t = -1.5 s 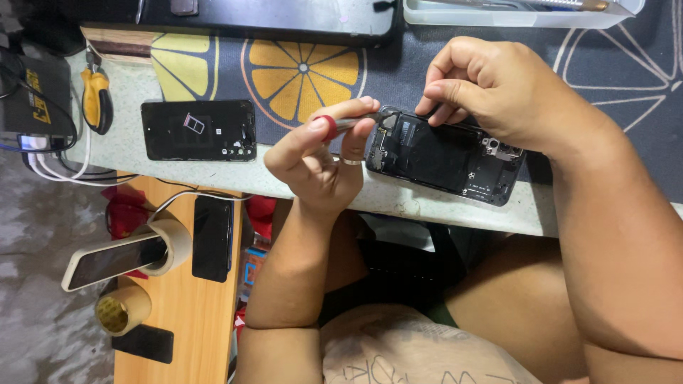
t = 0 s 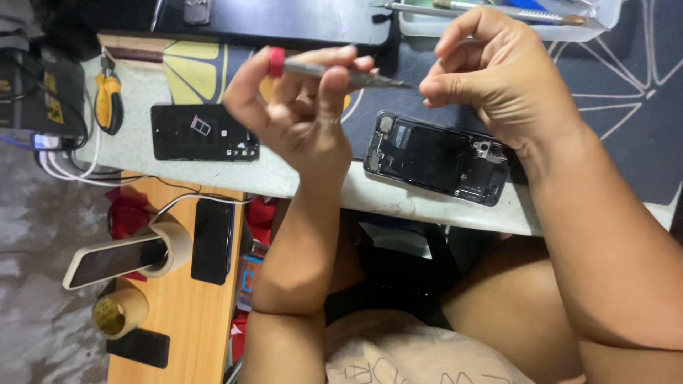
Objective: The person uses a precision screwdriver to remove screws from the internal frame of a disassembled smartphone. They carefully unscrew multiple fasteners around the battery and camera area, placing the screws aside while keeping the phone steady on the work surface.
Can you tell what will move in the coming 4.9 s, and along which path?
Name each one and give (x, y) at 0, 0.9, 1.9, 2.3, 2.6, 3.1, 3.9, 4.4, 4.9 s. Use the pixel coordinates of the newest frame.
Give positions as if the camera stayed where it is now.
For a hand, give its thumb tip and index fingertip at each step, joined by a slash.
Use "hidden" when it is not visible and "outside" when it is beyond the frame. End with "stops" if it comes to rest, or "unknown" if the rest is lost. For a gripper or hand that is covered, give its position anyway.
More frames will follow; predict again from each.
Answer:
precision screwdriver with red cap: (333, 75) (340, 87) (342, 86) (342, 88) (342, 86) (336, 76) (358, 96) (372, 92) (382, 91)
tiny screw: hidden (427, 79) (425, 83) (424, 87) (415, 96) (410, 92) hidden hidden hidden
left hand: (339, 80)/(277, 64) (344, 96)/(279, 90) (348, 93)/(280, 83) (346, 96)/(279, 84) (347, 93)/(281, 74) (353, 85)/(281, 67) (378, 100)/(335, 83) (391, 98)/(356, 80) (400, 95)/(374, 77)
right hand: (431, 77)/(447, 49) (434, 67)/(431, 51) (434, 70)/(428, 39) (429, 76)/(426, 43) (424, 86)/(419, 50) (424, 80)/(417, 46) (406, 138)/(413, 116) stops

